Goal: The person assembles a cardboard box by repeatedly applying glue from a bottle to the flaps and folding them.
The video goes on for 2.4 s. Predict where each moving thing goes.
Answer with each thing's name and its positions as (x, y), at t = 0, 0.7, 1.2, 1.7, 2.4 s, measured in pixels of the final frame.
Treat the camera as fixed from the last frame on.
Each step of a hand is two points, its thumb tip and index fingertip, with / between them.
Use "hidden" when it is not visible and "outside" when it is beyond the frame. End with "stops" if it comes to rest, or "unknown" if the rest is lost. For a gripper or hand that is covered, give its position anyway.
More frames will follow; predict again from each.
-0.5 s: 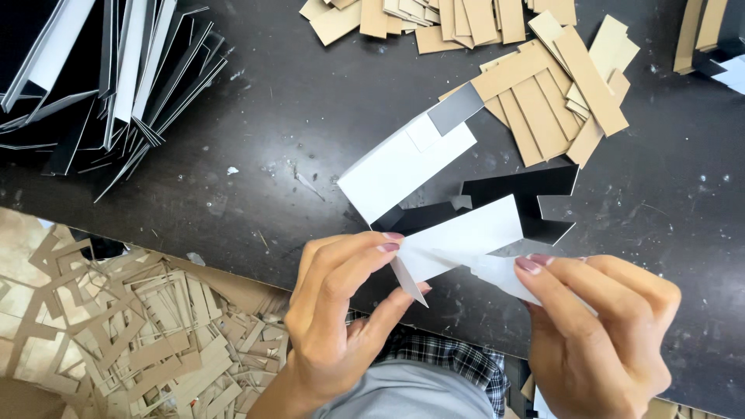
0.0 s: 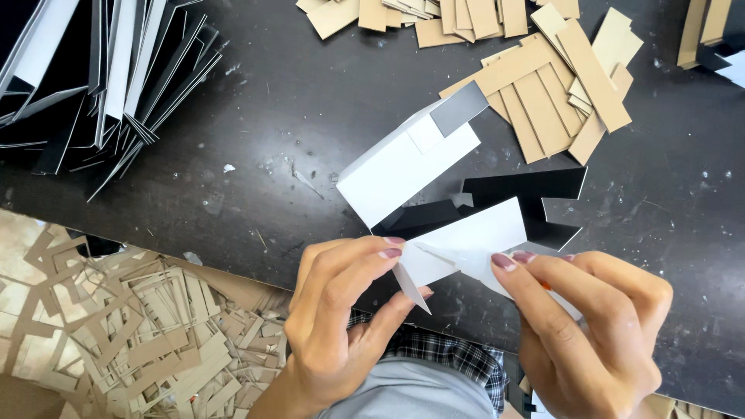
black and white cardboard box blank: (451, 239) (454, 238) (452, 235) (442, 230) (438, 225)
small white glue bottle: (495, 275) (496, 280) (493, 279) (492, 294) (610, 282)
left hand: (424, 283)/(391, 259) (424, 281)/(393, 260) (426, 281)/(388, 255) (422, 279)/(378, 248) (418, 269)/(374, 238)
right hand: (516, 265)/(502, 262) (521, 284)/(501, 261) (518, 284)/(498, 262) (529, 299)/(500, 280) (596, 274)/(626, 257)

